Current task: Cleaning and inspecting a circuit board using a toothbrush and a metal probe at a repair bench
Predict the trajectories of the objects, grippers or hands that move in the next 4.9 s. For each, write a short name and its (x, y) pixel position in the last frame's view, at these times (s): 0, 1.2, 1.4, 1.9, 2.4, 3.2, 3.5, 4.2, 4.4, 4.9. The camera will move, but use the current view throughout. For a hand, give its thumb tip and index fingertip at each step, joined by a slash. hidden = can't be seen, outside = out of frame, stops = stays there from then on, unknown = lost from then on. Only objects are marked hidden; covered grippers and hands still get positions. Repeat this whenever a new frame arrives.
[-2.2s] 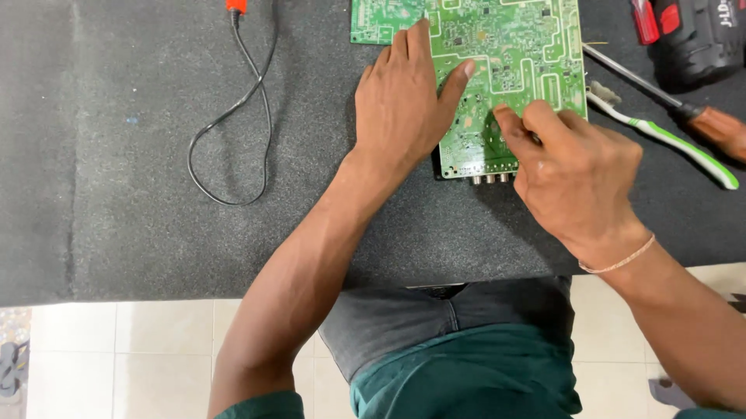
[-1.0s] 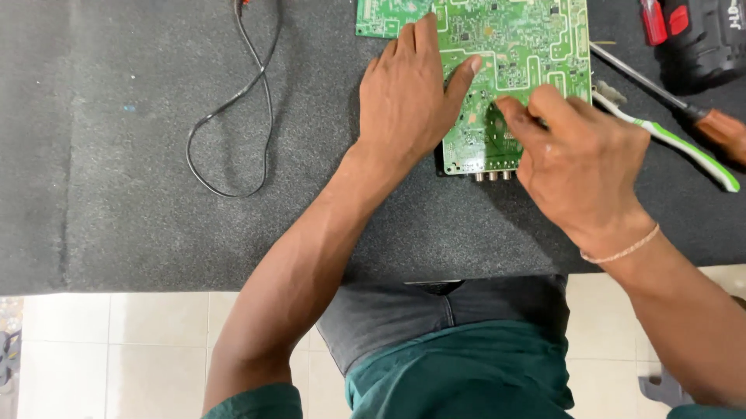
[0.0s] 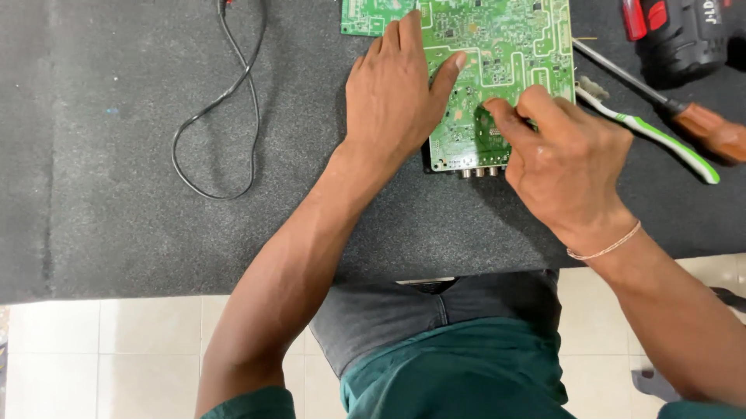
right hand: (523, 93)/(493, 115) (515, 89)/(499, 116) (519, 90)/(493, 108) (502, 94)/(492, 115) (502, 93)/(505, 126) (499, 89)/(508, 124) (498, 86)/(502, 121) (495, 91)/(505, 129) (506, 87)/(490, 110) (497, 90)/(507, 127)

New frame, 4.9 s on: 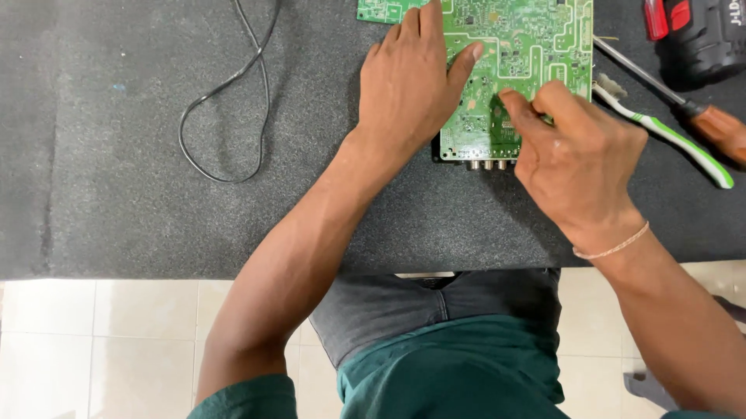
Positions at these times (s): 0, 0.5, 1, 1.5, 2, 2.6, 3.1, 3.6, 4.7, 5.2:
small flat metal blade: hidden hidden hidden hidden hidden (571, 86) (526, 80) (485, 75) (513, 73) (510, 83)
left hand: (479, 46)/(435, 8) (476, 47)/outside (477, 47)/(435, 4) (476, 50)/(436, 5) (477, 47)/(436, 2) (473, 46)/(434, 6) (551, 170)/(509, 126) (450, 115)/(468, 92) (491, 102)/(501, 72) (488, 107)/(496, 80)
right hand: (512, 87)/(520, 125) (534, 90)/(503, 104) (512, 81)/(511, 106) (526, 91)/(517, 116) (527, 83)/(509, 105) (580, 97)/(575, 74) (534, 176)/(523, 114) (628, 120)/(618, 86) (512, 113)/(625, 20) (515, 113)/(625, 20)

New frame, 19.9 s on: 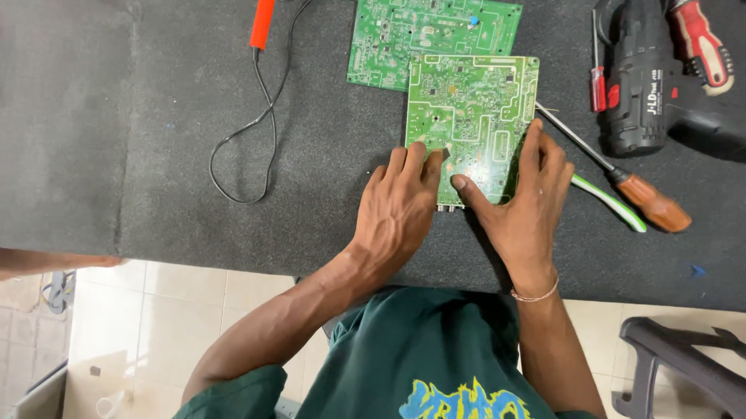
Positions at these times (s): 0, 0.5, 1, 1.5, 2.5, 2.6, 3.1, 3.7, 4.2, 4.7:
small flat metal blade: (445, 154) (447, 152) (440, 156) (443, 154) (416, 142) (402, 123) (374, 120) (385, 125) (387, 121) (388, 118)
green and white toothbrush: (592, 190) (592, 190) (592, 190) (592, 190) (592, 190) (592, 190) (589, 186) (498, 177) (497, 212) (503, 206)
left hand: (432, 169)/(431, 155) (429, 168)/(432, 154) (426, 172)/(430, 155) (428, 173)/(431, 154) (399, 154)/(418, 132) (391, 136)/(400, 113) (375, 121)/(383, 110) (400, 131)/(396, 115) (396, 128)/(391, 118) (384, 125)/(391, 121)
right hand: (456, 179)/(537, 120) (457, 177)/(537, 119) (456, 179)/(535, 121) (455, 177)/(535, 120) (479, 175)/(548, 125) (512, 173)/(563, 132) (574, 178)/(576, 175) (483, 169)/(469, 154) (487, 198)/(454, 184) (504, 212)/(483, 189)

